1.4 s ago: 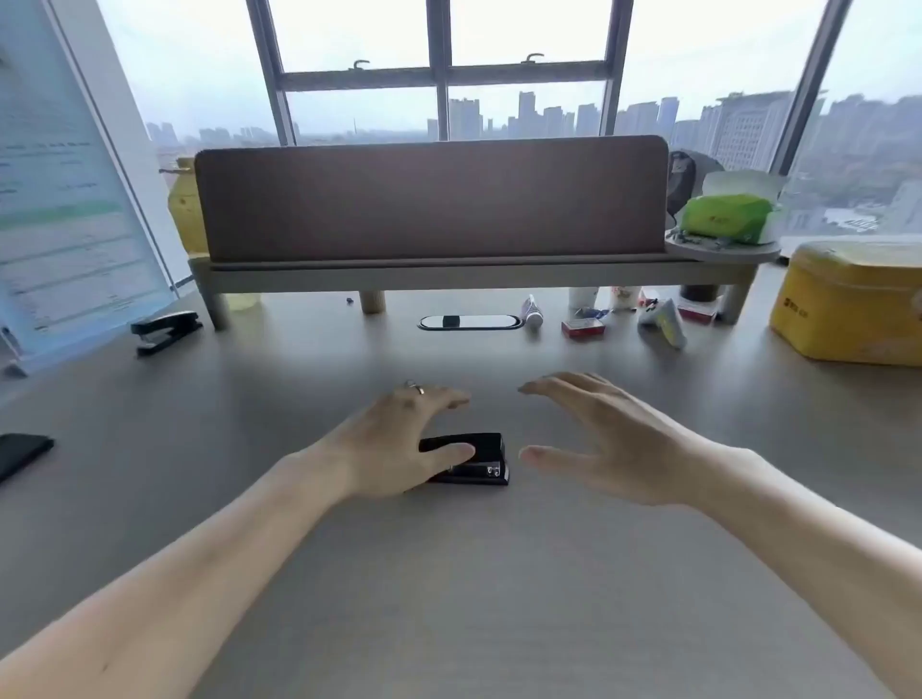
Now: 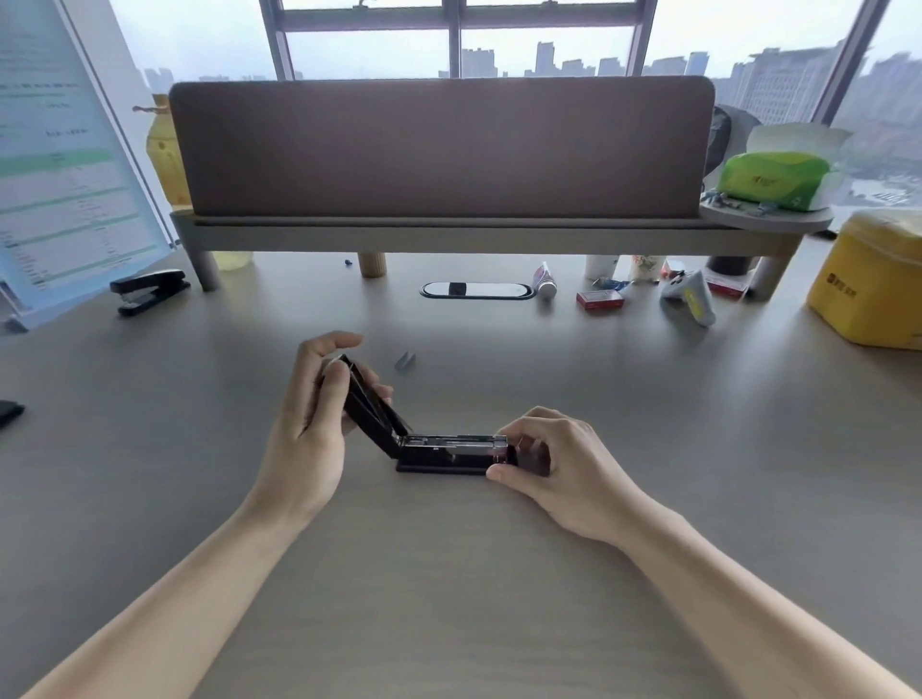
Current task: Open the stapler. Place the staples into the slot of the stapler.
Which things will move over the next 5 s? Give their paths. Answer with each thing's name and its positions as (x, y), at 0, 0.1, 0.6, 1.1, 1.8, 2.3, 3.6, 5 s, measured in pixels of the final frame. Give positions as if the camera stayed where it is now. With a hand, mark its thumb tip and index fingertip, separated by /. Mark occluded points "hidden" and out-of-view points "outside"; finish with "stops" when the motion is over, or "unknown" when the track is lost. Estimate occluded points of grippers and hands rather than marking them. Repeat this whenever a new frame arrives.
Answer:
strip of silver staples: (405, 360) (405, 360) (405, 360) (405, 360) (453, 366) (483, 402) (478, 438) hidden
left hand: (337, 365)/(364, 349) (321, 372)/(357, 375) (392, 462)/(394, 440) (405, 368)/(393, 377) (439, 370)/(443, 356) (484, 409)/(487, 387) (461, 442)/(466, 436) (358, 469)/(374, 448)
right hand: (487, 468)/(494, 453) (487, 468)/(495, 454) (489, 468)/(492, 454) (497, 475)/(493, 419) (528, 407)/(513, 399) (496, 385)/(494, 408) (506, 451)/(505, 448) (503, 455)/(501, 430)

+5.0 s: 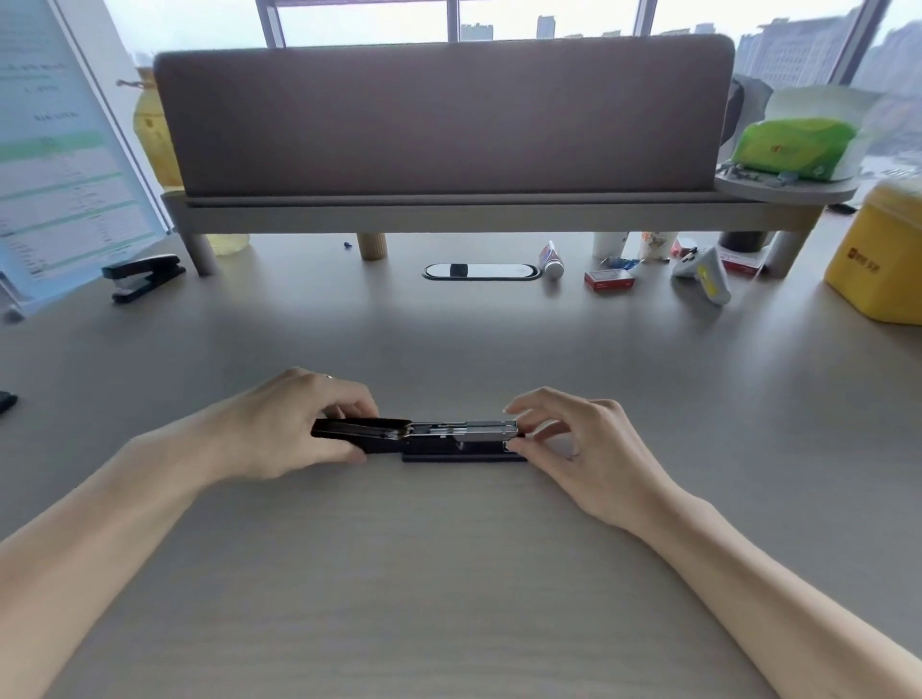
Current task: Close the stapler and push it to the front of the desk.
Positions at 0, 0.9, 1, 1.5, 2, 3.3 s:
black stapler: (452, 441) (472, 442) (483, 436) (495, 437) (469, 432) (429, 281)
left hand: (362, 457)/(378, 435) (512, 405)/(481, 423) (507, 373)/(457, 421) (507, 371)/(463, 435) (463, 441)/(440, 411) (419, 295)/(403, 282)
right hand: (512, 441)/(510, 415) (511, 444)/(518, 370) (511, 444)/(518, 368) (502, 460)/(512, 371) (493, 468)/(514, 373) (474, 397)/(487, 336)

